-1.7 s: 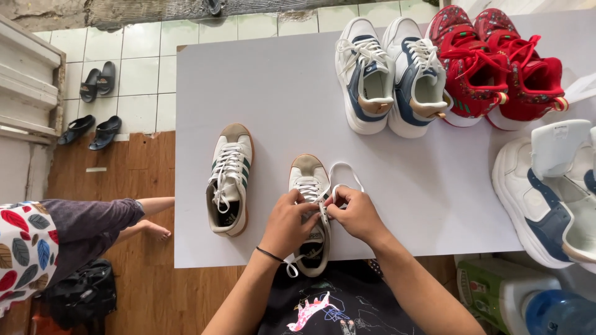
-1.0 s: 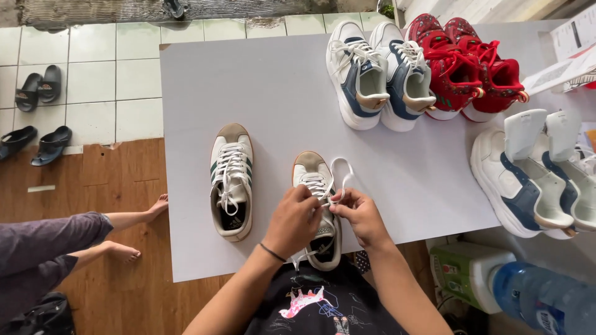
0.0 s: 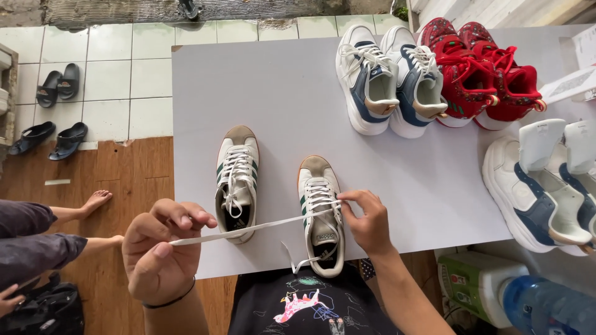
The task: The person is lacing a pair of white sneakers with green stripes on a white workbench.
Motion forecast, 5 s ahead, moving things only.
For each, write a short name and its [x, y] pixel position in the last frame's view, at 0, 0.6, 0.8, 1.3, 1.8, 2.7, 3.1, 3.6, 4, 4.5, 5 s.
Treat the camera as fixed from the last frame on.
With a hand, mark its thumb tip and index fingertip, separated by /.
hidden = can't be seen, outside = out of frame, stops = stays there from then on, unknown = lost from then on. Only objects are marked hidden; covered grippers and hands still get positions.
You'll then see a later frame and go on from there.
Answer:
white shoelace: [275, 223] [253, 235] [283, 226] [356, 218] [343, 208] [318, 203] [315, 202] [314, 196] [270, 204] [312, 201] [308, 205]
left hand: [165, 246]/[169, 246] [7, 296]/[53, 306] [170, 276]/[189, 265] [335, 231]/[327, 205] [309, 229]/[316, 228] [319, 223]/[321, 222] [321, 222]/[321, 224] [302, 233]/[311, 206] [177, 200]/[168, 188] [301, 209]/[298, 208] [293, 207]/[290, 215]
right hand: [344, 204]/[339, 199] [334, 218]/[331, 203] [328, 216]/[332, 200] [424, 176]/[410, 172] [386, 186]/[387, 183] [325, 209]/[321, 209] [319, 210]/[317, 208] [326, 199]/[320, 180] [331, 215]/[328, 201] [333, 212]/[325, 202] [327, 222]/[323, 213]

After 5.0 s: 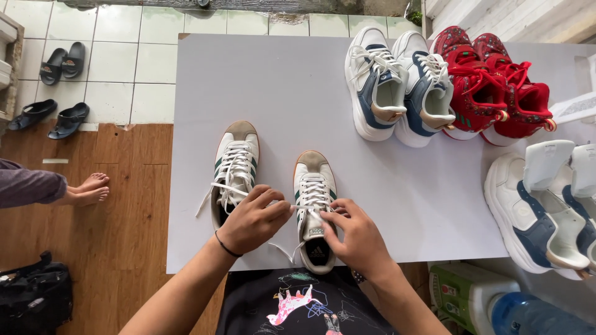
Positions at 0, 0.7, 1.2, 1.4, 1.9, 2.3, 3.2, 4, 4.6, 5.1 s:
white shoelace: [305, 207] [337, 235] [276, 197] [297, 199] [293, 200] [297, 199] [299, 202] [307, 198] [337, 209] [324, 206]
left hand: [290, 208]/[287, 215] [324, 232]/[315, 242] [91, 140]/[109, 156] [258, 177]/[264, 179] [306, 210]/[305, 208] [307, 210]/[304, 210] [317, 210]/[303, 208] [313, 223]/[310, 222] [311, 224]/[298, 216] [311, 233]/[304, 209]
right hand: [324, 226]/[320, 216] [369, 245]/[371, 247] [326, 234]/[326, 231] [322, 232]/[319, 233] [323, 231]/[319, 231] [322, 231]/[318, 231] [322, 230]/[317, 233] [321, 205]/[322, 204] [430, 182]/[430, 179] [323, 207]/[325, 208]

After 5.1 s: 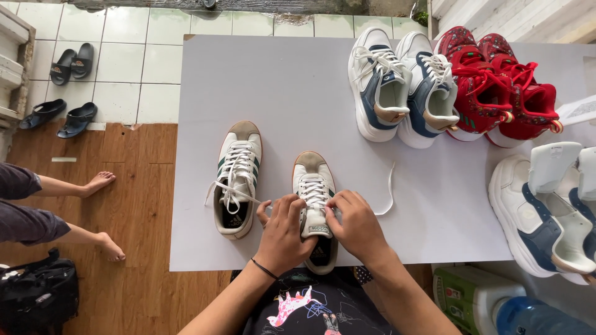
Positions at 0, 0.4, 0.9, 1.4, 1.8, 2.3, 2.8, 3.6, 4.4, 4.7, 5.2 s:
white shoelace: [326, 207] [326, 208] [319, 211] [318, 213] [320, 211] [331, 196] [331, 199] [318, 210] [317, 243] [302, 220] [299, 208]
left hand: [313, 233]/[306, 209] [311, 228]/[307, 208] [290, 225]/[277, 230] [153, 221]/[142, 247] [251, 213]/[250, 187] [325, 218]/[321, 218] [328, 217]/[327, 213] [312, 243]/[291, 228] [296, 327]/[272, 322] [276, 239]/[263, 245] [299, 206]/[293, 179]
right hand: [325, 208]/[328, 208] [337, 204]/[338, 215] [359, 220]/[360, 228] [491, 227]/[473, 227] [402, 254]/[387, 263] [341, 207]/[344, 202] [332, 214]/[337, 215] [341, 205]/[337, 202] [329, 219]/[326, 198] [320, 221]/[318, 223] [310, 225]/[311, 222]

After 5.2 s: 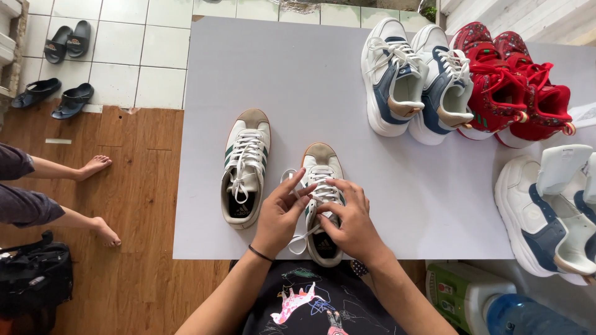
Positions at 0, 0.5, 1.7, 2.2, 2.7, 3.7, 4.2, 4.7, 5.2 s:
white shoelace: [307, 200] [312, 198] [329, 228] [326, 230] [326, 231] [321, 207] [333, 213] [331, 210] [316, 189]
left hand: [307, 198]/[303, 170] [311, 196]/[306, 168] [318, 212]/[307, 199] [310, 198]/[304, 189] [318, 217]/[311, 196] [322, 215]/[317, 202] [334, 225]/[332, 227] [296, 219]/[300, 236] [286, 202]/[294, 205]
right hand: [318, 217]/[319, 215] [317, 214]/[319, 211] outside/[412, 331] unknown

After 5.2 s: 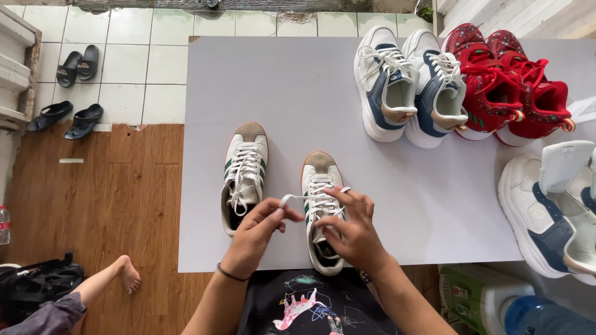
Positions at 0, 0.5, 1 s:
white shoelace: [312, 197] [341, 211] [325, 209]
left hand: [282, 212]/[290, 214] [303, 219]/[302, 215] [306, 220]/[305, 217]
right hand: [324, 226]/[321, 228] [425, 200]/[444, 196] [346, 224]/[343, 222]

